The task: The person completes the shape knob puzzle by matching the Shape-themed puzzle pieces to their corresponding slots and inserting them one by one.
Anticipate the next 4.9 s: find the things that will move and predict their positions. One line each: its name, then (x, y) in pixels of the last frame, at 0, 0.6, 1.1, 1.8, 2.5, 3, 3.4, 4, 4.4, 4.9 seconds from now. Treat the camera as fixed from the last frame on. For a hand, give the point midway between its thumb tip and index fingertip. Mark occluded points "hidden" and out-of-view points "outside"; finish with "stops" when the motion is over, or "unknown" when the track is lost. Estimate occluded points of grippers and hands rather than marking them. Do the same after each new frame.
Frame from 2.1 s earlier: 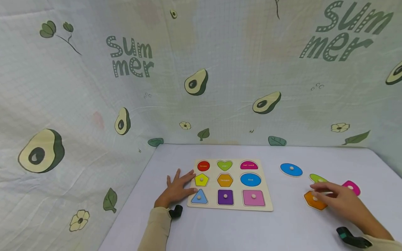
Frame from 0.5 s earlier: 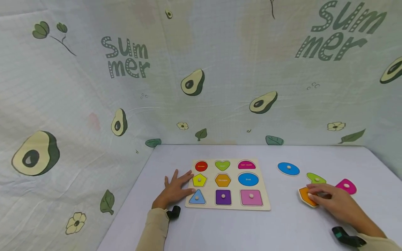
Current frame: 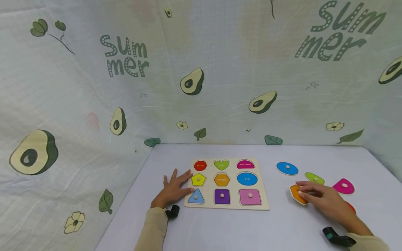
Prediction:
orange hexagon puzzle piece: (300, 195) (295, 191) (292, 187) (280, 179) (267, 180) (260, 179) (250, 176) (241, 174) (235, 172) (226, 176)
right hand: (301, 194) (296, 191) (294, 186) (282, 179) (269, 179) (262, 178) (252, 176) (242, 174) (236, 172) (227, 176)

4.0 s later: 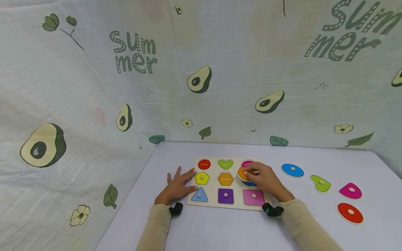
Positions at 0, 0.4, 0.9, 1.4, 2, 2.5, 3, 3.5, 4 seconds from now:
orange hexagon puzzle piece: (246, 174) (239, 172) (230, 176) (227, 177) stops
right hand: (246, 174) (241, 172) (231, 175) (227, 178) (225, 180) (225, 181) (225, 179) (232, 173) (244, 171)

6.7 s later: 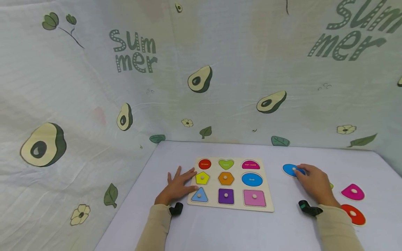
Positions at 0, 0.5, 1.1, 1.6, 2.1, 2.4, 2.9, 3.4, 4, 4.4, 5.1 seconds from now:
blue oval puzzle piece: (293, 171) (293, 172) (293, 172) (295, 170) (293, 168) (292, 168) (283, 170) (271, 173) (261, 175) (258, 176) (255, 179)
right hand: (300, 171) (300, 173) (299, 173) (302, 170) (300, 168) (298, 168) (288, 170) (276, 172) (266, 175) (262, 176) (258, 179)

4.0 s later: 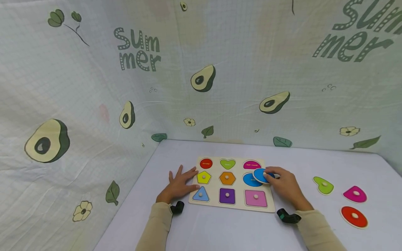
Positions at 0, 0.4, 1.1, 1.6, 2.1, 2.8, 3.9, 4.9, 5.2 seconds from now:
blue oval puzzle piece: (263, 176) (260, 177) (256, 180) stops
right hand: (268, 175) (263, 177) (260, 180) (258, 178) (256, 179) (257, 180) (265, 179) (301, 189) (309, 191)

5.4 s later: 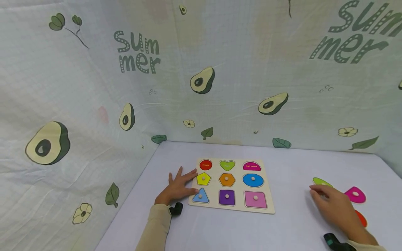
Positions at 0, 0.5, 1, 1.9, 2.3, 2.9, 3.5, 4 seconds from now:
red circle puzzle piece: (359, 218) (359, 218) (359, 218) (353, 217) (354, 218) (352, 216) (350, 210) (348, 208)
right hand: (315, 192) (334, 198) (348, 207) (353, 216) (357, 218) (355, 215) (358, 213) (357, 211)

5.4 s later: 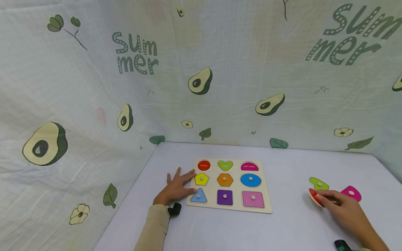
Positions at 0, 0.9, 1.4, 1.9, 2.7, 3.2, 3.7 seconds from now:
red circle puzzle piece: (317, 197) (296, 186) (289, 184) (285, 182) (275, 179) (264, 177) (255, 175)
right hand: (323, 197) (299, 186) (292, 184) (287, 181) (277, 177) (267, 176) (257, 174)

